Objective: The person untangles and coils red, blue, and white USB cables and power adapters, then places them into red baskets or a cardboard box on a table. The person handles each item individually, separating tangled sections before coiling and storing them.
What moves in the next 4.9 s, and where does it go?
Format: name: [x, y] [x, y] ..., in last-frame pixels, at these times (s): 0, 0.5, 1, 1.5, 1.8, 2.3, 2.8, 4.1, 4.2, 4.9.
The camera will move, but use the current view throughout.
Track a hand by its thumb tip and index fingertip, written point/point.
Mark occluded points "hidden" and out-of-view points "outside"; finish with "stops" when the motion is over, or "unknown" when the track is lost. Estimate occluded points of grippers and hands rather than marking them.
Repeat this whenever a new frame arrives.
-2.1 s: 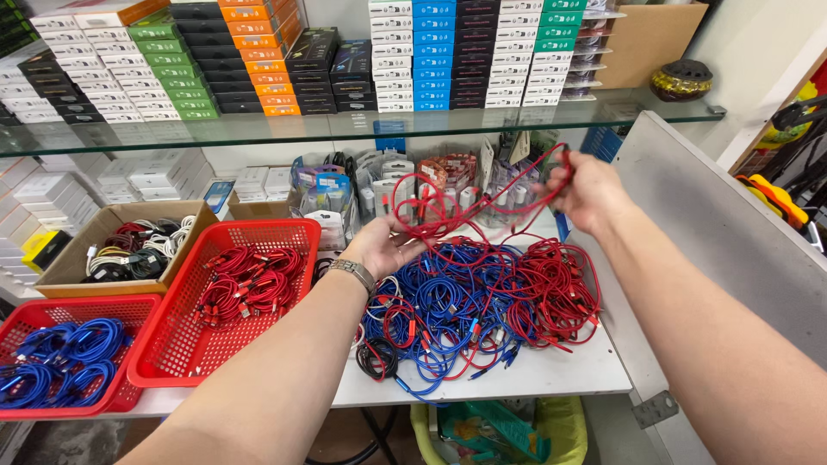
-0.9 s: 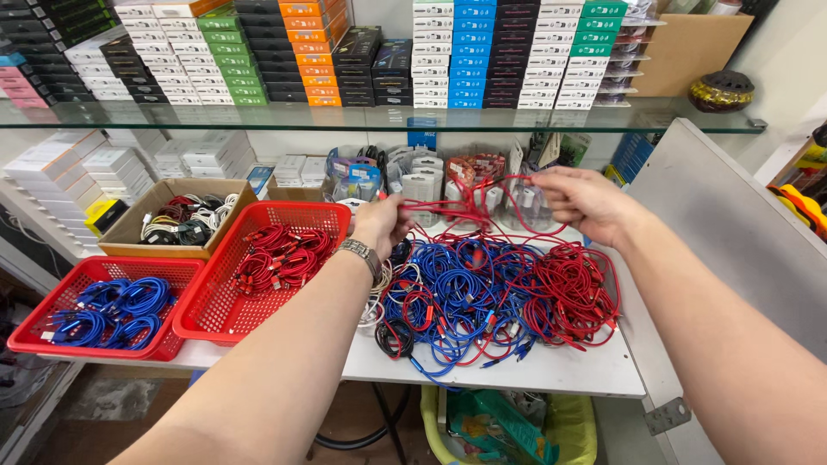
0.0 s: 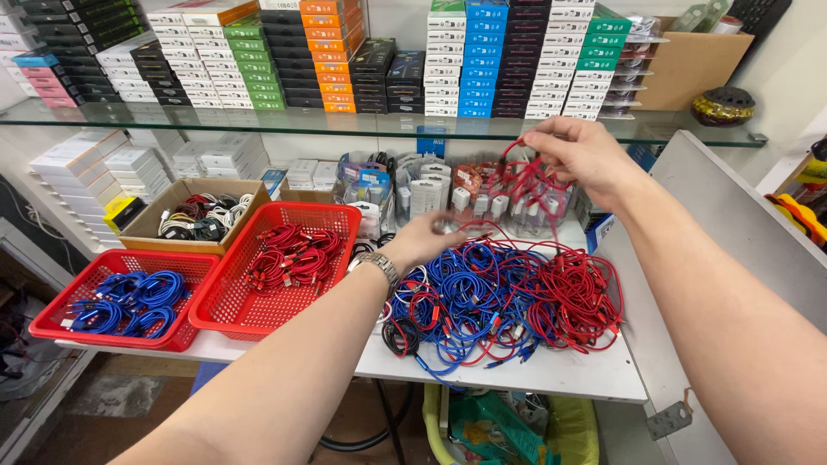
red multi-head USB cable: [519, 181] [452, 205] [457, 207] [428, 191] [389, 159] [442, 197] [429, 204] [485, 203] [469, 214] [505, 266]
left hand: [468, 236]/[448, 213] [425, 192]/[436, 199] [434, 180]/[452, 191] [359, 164]/[382, 170] [359, 151]/[369, 143] [437, 200]/[440, 199] [362, 164]/[372, 171] [471, 165]/[485, 181] [434, 158]/[450, 173] [536, 205]/[523, 253]
right hand: [531, 140]/[528, 144] [483, 213]/[481, 231] [462, 227]/[453, 230] [523, 227]/[521, 231] [545, 257]/[556, 258] [462, 195]/[453, 204] [557, 214]/[551, 235] [519, 236]/[519, 261] [543, 261]/[554, 287] [524, 251]/[512, 244]

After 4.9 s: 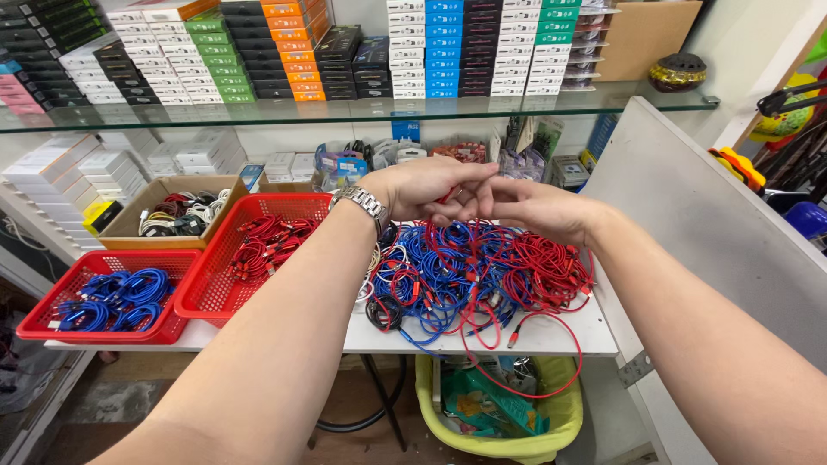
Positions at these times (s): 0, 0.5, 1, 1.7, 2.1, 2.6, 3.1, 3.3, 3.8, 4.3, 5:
red multi-head USB cable: [468, 226] [434, 167] [363, 233] [408, 198] [386, 202] [452, 231] [440, 215] [439, 239] [410, 262] [399, 194] [423, 205]
left hand: [490, 165]/[481, 211] [391, 158]/[406, 173] [370, 169]/[384, 174] [386, 181]/[399, 194] [400, 160]/[416, 167] [446, 202]/[453, 225] [448, 211]/[451, 219] [446, 251]/[438, 248] [407, 249]/[392, 265] [396, 164]/[413, 165] [407, 167]/[425, 175]
right hand: [485, 211]/[476, 207] [517, 170]/[510, 180] [383, 286]/[368, 304] [531, 233]/[533, 243] [398, 295]/[395, 316] [506, 201]/[512, 212] [442, 279]/[429, 288] [492, 259]/[485, 264] [529, 262]/[527, 272] [447, 293]/[443, 320] [486, 280]/[472, 288]

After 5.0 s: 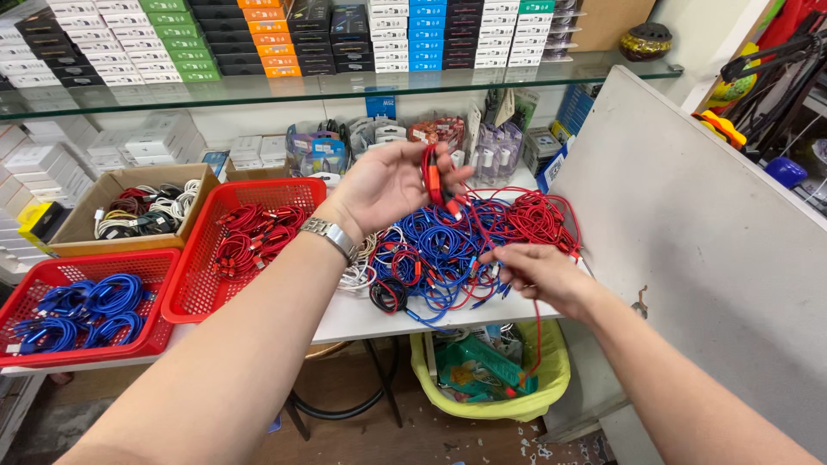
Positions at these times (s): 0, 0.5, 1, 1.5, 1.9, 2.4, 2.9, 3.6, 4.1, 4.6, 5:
red multi-head USB cable: [434, 181] [435, 251] [457, 172] [426, 279] [443, 191] [458, 234] [482, 225] [479, 205] [442, 198] [368, 221] [282, 244]
left hand: [422, 141]/[443, 148] [447, 249]/[438, 261] [443, 141]/[464, 144] [459, 284]/[447, 294] [432, 150]/[447, 160] [467, 215]/[463, 238] [486, 216]/[482, 227] [472, 212]/[468, 209] [435, 190]/[437, 193] [360, 217]/[363, 220] [265, 248]/[263, 240]
right hand: [498, 252]/[483, 261] [512, 227]/[498, 232] [469, 251]/[451, 255] [502, 254]/[492, 258] [473, 265]/[462, 265] [482, 206]/[474, 212] [507, 202]/[504, 199] [489, 197]/[497, 193] [467, 198]/[447, 191] [384, 214]/[379, 216] [298, 238]/[298, 239]

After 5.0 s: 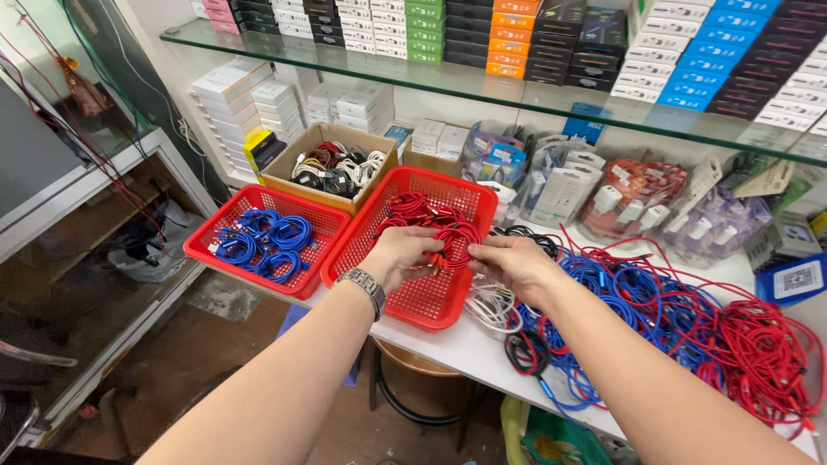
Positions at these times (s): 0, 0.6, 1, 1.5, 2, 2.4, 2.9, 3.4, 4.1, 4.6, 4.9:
red multi-head USB cable: [454, 245] [396, 275] [406, 266] [385, 262] stops
red multi-head USB cable: [553, 333] [553, 333] [553, 333] [553, 333] [553, 333] [578, 298] [642, 245] [714, 225] [635, 299] [626, 232] [692, 207]
left hand: [439, 246]/[439, 235] [376, 254]/[379, 255] [394, 248]/[395, 247] [510, 222]/[506, 221] [581, 307]/[603, 306] [589, 285]/[595, 281] [575, 276]/[558, 284] [661, 253]/[660, 214] [580, 173]/[597, 199] [532, 194]/[539, 195] [572, 286]/[559, 261]
right hand: [473, 249]/[470, 247] [403, 270]/[401, 272] [408, 259]/[410, 266] [521, 232]/[518, 239] [652, 289]/[645, 294] [624, 301]/[615, 294] [671, 233]/[652, 232] [760, 204]/[731, 201] [641, 291]/[631, 267] [651, 224]/[628, 238] [716, 201]/[687, 210]

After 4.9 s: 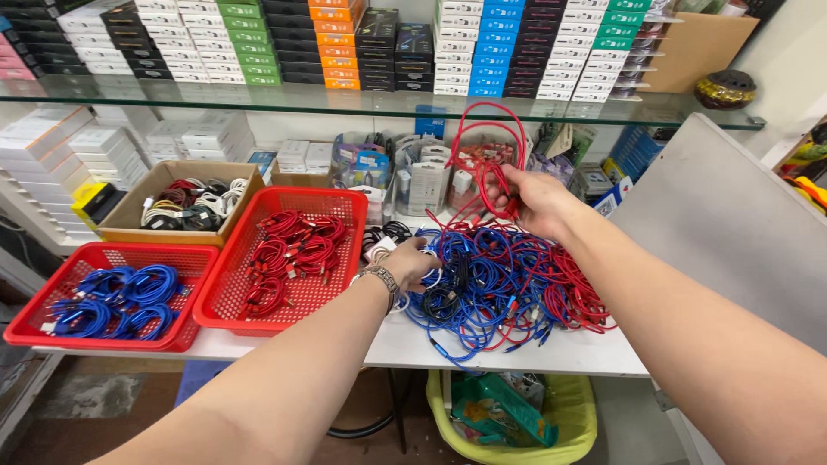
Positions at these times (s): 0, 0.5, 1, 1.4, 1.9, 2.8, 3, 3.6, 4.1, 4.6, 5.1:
red multi-head USB cable: [491, 174] [550, 120] [605, 141] [582, 160] [575, 250] [474, 251] [454, 248] [390, 254] [316, 210] [374, 344] [399, 323]
left hand: [437, 264]/[424, 247] [480, 263]/[454, 255] [435, 249]/[427, 237] [533, 185]/[553, 206] [514, 334]/[499, 339] [404, 237]/[419, 247] [380, 271]/[382, 272] [389, 247]/[407, 259] [315, 223]/[284, 191] [363, 265]/[391, 279] [397, 262]/[394, 277]
right hand: [507, 166]/[491, 178] [550, 110]/[531, 115] [598, 117]/[583, 138] [568, 142]/[553, 166] [584, 201]/[557, 212] [503, 245]/[499, 258] [501, 213]/[488, 235] [446, 243]/[447, 232] [391, 285]/[373, 293] [407, 290]/[386, 306] [426, 354]/[424, 370]

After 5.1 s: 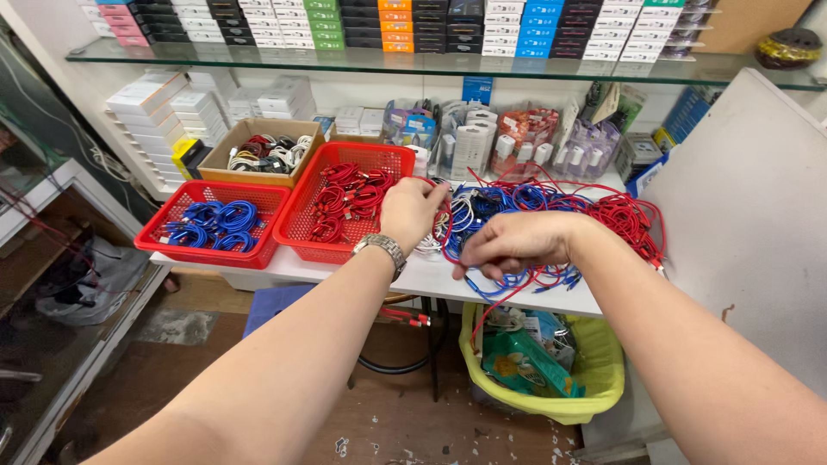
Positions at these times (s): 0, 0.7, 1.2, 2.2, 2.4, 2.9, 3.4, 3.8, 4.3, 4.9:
red multi-head USB cable: [446, 239] [482, 209] [470, 201] [498, 223] [481, 213] [442, 152] [454, 186] [491, 176] [470, 194] [463, 153]
left hand: [447, 186]/[443, 202] [415, 151]/[433, 163] [405, 147]/[431, 155] [495, 225]/[499, 233] [482, 213]/[487, 232] [394, 126]/[411, 122] [444, 181]/[453, 196] [483, 130]/[499, 147] [474, 179]/[476, 203] [477, 160]/[483, 156]
right hand: [470, 256]/[467, 272] [530, 281]/[523, 284] [512, 224]/[499, 238] [517, 230]/[515, 218] [533, 200]/[527, 211] [511, 219]/[506, 227] [498, 185]/[481, 200] [548, 188]/[548, 199] [547, 164]/[533, 178] [482, 232]/[459, 244]

